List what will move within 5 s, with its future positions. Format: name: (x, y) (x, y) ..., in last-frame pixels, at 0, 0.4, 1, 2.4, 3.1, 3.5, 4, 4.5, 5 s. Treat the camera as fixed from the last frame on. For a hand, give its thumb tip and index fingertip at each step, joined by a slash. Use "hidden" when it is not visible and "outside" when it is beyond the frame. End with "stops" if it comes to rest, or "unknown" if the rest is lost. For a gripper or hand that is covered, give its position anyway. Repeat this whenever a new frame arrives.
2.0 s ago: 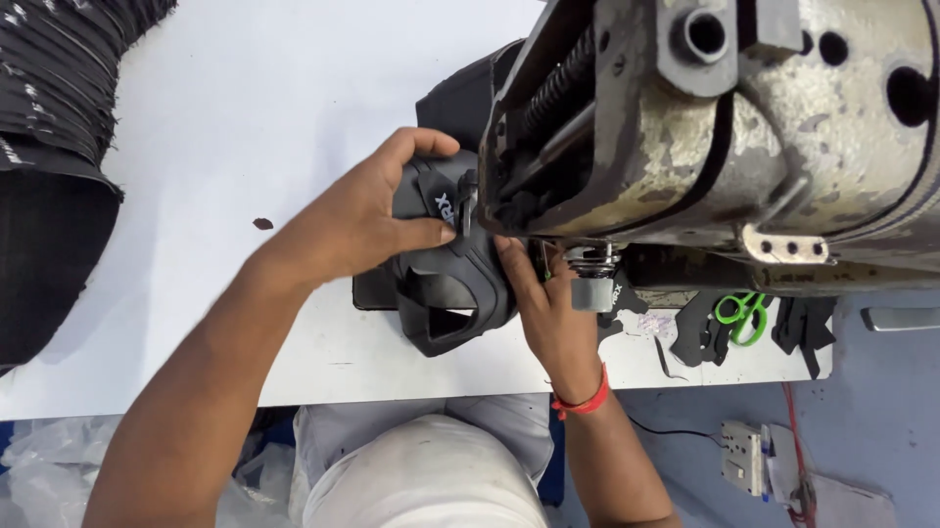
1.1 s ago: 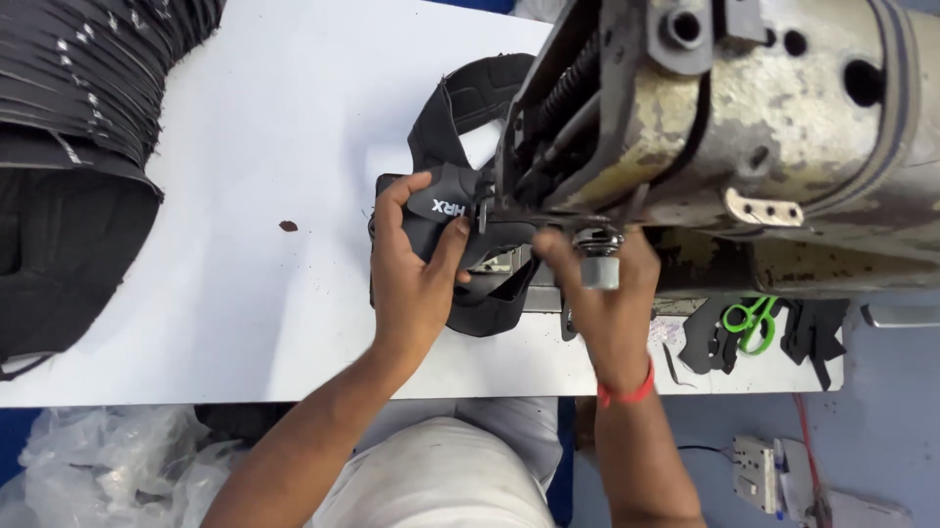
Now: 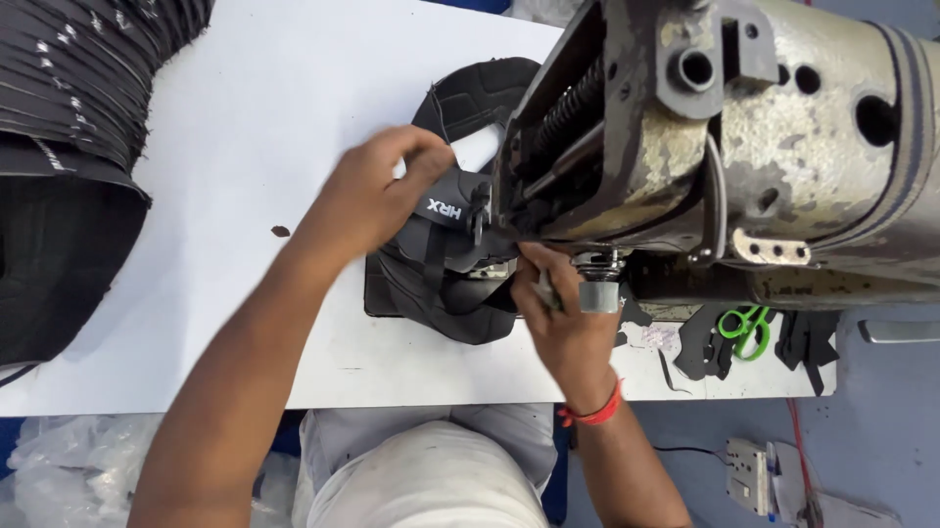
black shoe upper: (467, 106) (388, 149) (227, 145) (369, 44) hidden hidden hidden hidden hidden
black shoe upper with HRX logo: (448, 261) (458, 274) stops
green-handled thread snips: (546, 289) (636, 321) hidden (627, 313) (536, 268) (543, 259) (559, 267) (555, 269) (548, 268)
left hand: (442, 132)/(437, 127) (373, 250)/(390, 275) (282, 226)/(244, 205) (429, 281)/(408, 185) (458, 250)/(451, 227) (460, 251)/(455, 233) (462, 260)/(447, 223) (462, 272)/(448, 228) (461, 268)/(444, 227)
right hand: (521, 273)/(530, 248) (648, 303)/(611, 311) (444, 323)/(486, 292) (598, 295)/(587, 285) (490, 288)/(496, 271) (491, 272)/(521, 277) (509, 266)/(507, 258) (500, 268)/(511, 266) (491, 264)/(505, 266)

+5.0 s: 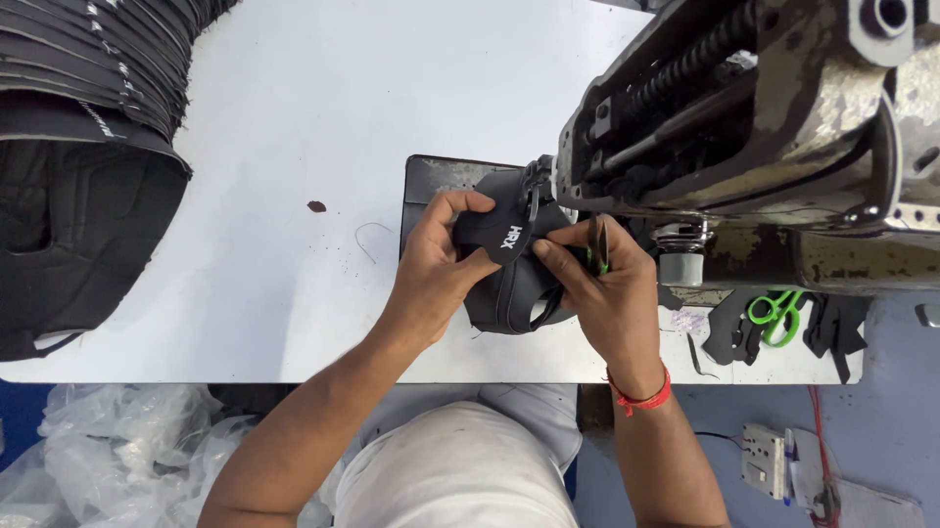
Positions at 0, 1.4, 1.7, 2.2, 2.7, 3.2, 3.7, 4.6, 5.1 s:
black shoe upper with HRX logo: (511, 254) (519, 256) (517, 256) (513, 258) (513, 253) (518, 245) (522, 242) (519, 229) (522, 227)
green-handled thread snips: (598, 249) (629, 262) (622, 254) (601, 247) (597, 243) (600, 245) (601, 230) (601, 296) (562, 345)
left hand: (508, 248)/(491, 206) (507, 245)/(489, 208) (509, 244)/(491, 207) (510, 241)/(490, 210) (460, 212)/(481, 194) (511, 236)/(508, 221) (508, 219)/(508, 199) (510, 232)/(505, 178) (521, 247)/(510, 176)
right hand: (539, 245)/(552, 247) (593, 235)/(580, 232) (570, 249)/(583, 220) (542, 247)/(561, 219) (543, 244)/(563, 222) (543, 244)/(566, 219) (547, 222)/(556, 201) (553, 286)/(583, 237) (522, 314)/(539, 278)

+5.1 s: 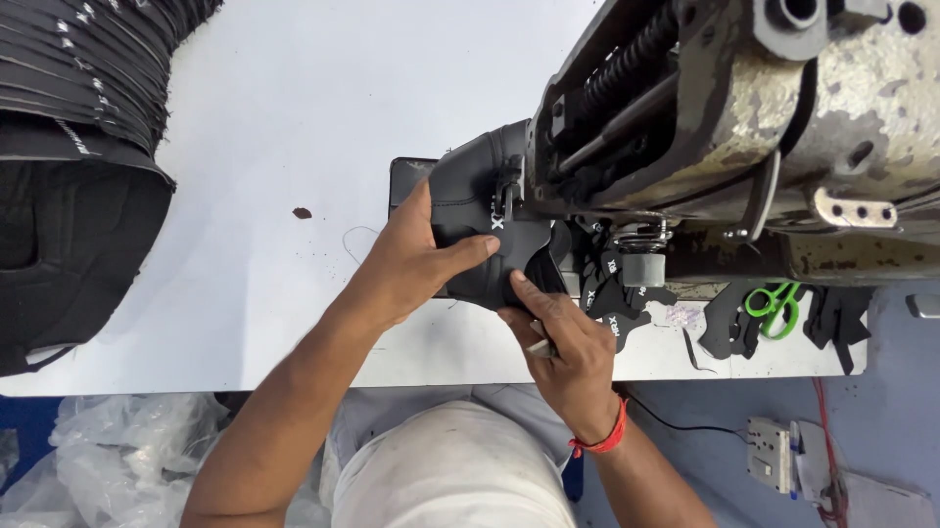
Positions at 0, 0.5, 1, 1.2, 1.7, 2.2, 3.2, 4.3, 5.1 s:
black shoe upper with HRX logo: (485, 223) (485, 221) (486, 216) (485, 203) (473, 181) (483, 167) (489, 216) (474, 215) (486, 192)
green-handled thread snips: (542, 342) (538, 343) (527, 345) (532, 325) (561, 283) (543, 297) (554, 306) hidden (553, 267)
left hand: (496, 244)/(485, 173) (492, 240)/(483, 172) (492, 239)/(481, 169) (495, 226)/(478, 151) (487, 205)/(459, 157) (499, 192)/(472, 123) (483, 247)/(479, 198) (488, 230)/(494, 174) (505, 174)/(517, 125)
right hand: (502, 312)/(515, 275) (500, 315)/(516, 271) (497, 311)/(509, 270) (508, 296)/(513, 251) (528, 261)/(530, 218) (520, 265)/(525, 220) (535, 275)/(533, 238) (556, 247)/(533, 216) (562, 229)/(548, 200)

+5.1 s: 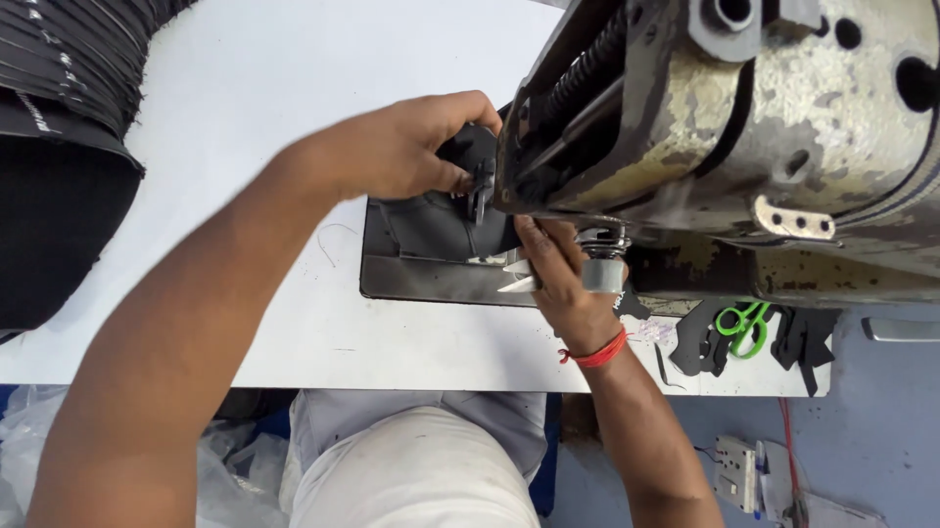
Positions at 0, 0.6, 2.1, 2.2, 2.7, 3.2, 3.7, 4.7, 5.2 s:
black shoe upper with HRX logo: (455, 202) (443, 175) (446, 134) stops
black shoe upper with pull tab: hidden hidden hidden hidden hidden hidden hidden outside (106, 364)
black HRX logo patch: hidden hidden hidden hidden hidden hidden (488, 351) (475, 330) (501, 328)
green-handled thread snips: (521, 279) (519, 271) (528, 314) (574, 265) (555, 294) (537, 321) (519, 347) (518, 332) (541, 331)
left hand: (476, 185)/(489, 137) (495, 161)/(540, 121) (465, 353)/(462, 348) (478, 357)/(472, 354) (488, 358)/(477, 356) (484, 358)/(471, 358) (475, 370)/(469, 346) (10, 289)/outside outside
right hand: (533, 241)/(517, 212) (538, 245)/(521, 208) (512, 309)/(507, 291) (558, 259)/(554, 237) (604, 77)/(620, 44) (644, 120)/(655, 90) (492, 352)/(490, 345) (489, 333)/(481, 325) (513, 330)/(504, 332)

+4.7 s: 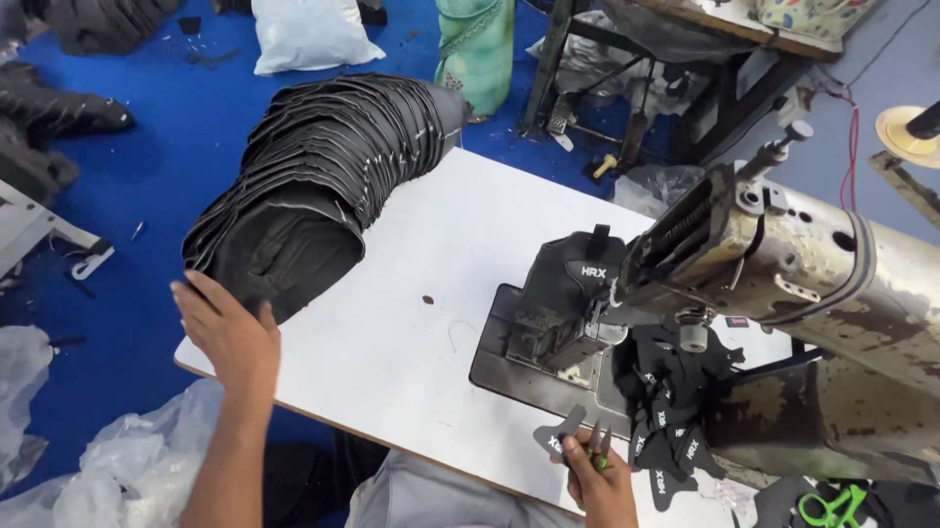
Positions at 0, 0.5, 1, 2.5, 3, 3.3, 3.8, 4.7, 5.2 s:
black shoe upper with pull tab: (272, 261) (310, 364) (488, 367) (613, 429) (614, 426) (613, 422) (612, 423) (605, 425) (613, 425)
black HRX logo patch: (560, 437) (582, 442) (624, 461) (648, 431) (645, 423) (632, 412) stops
green-handled thread snips: (599, 447) (620, 453) (669, 475) (683, 467) (689, 457) (694, 405) (687, 404) (681, 403) (693, 402)
left hand: (265, 302)/(184, 274) (244, 331)/(232, 315) (504, 439)/(510, 411) (625, 416)/(631, 392) (636, 413)/(623, 395) (629, 398)/(619, 383) (632, 402)/(619, 383) (621, 402)/(606, 385) (626, 407)/(611, 395)
right hand: (573, 441)/(564, 436) (594, 445)/(583, 449) (644, 461)/(637, 466) (641, 449)/(659, 435) (644, 449)/(664, 439) (657, 416)/(669, 371) (642, 427)/(663, 389) (637, 428)/(665, 387) (650, 421)/(676, 393)

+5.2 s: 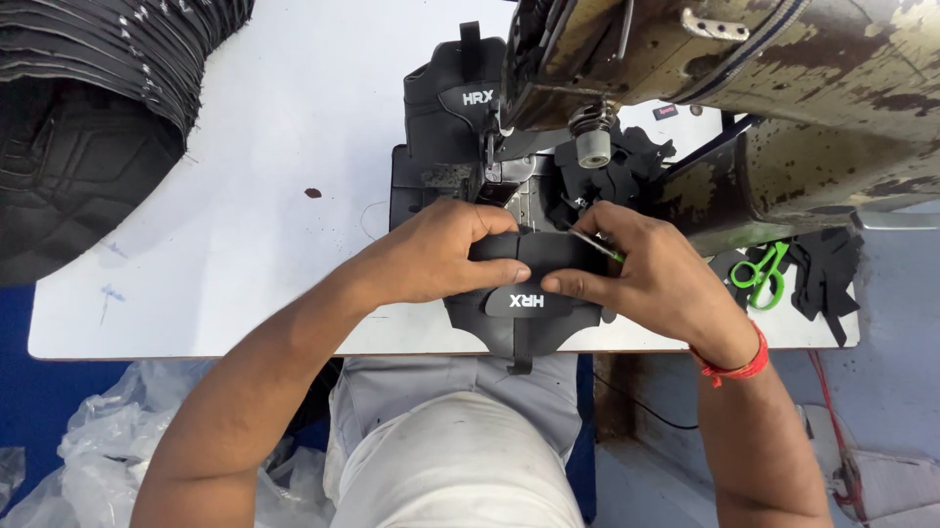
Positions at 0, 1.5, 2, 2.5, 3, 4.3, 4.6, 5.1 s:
black shoe upper with pull tab: (517, 296) (473, 239) (473, 228) (476, 207) (467, 190) (487, 191) (484, 187) (460, 169)
black HRX logo patch: (530, 279) (487, 212) (485, 206) (486, 187) (477, 173) (470, 155) (469, 140) (454, 133)
green-handled thread snips: (599, 246) (545, 174) (547, 169) hidden hidden (547, 183) (548, 185) hidden
left hand: (521, 275)/(508, 263) (475, 197)/(470, 213) (471, 188)/(475, 196) (472, 177)/(479, 171) (444, 108)/(430, 77) (472, 173)/(458, 109) (473, 159)/(469, 100) (468, 152)/(431, 107)
right hand: (550, 283)/(582, 239) (502, 218)/(530, 164) (502, 214)/(511, 160) (508, 189)/(520, 158) (496, 178)/(518, 157) (513, 178)/(530, 180) (525, 179)/(535, 177) (541, 183)/(552, 188)

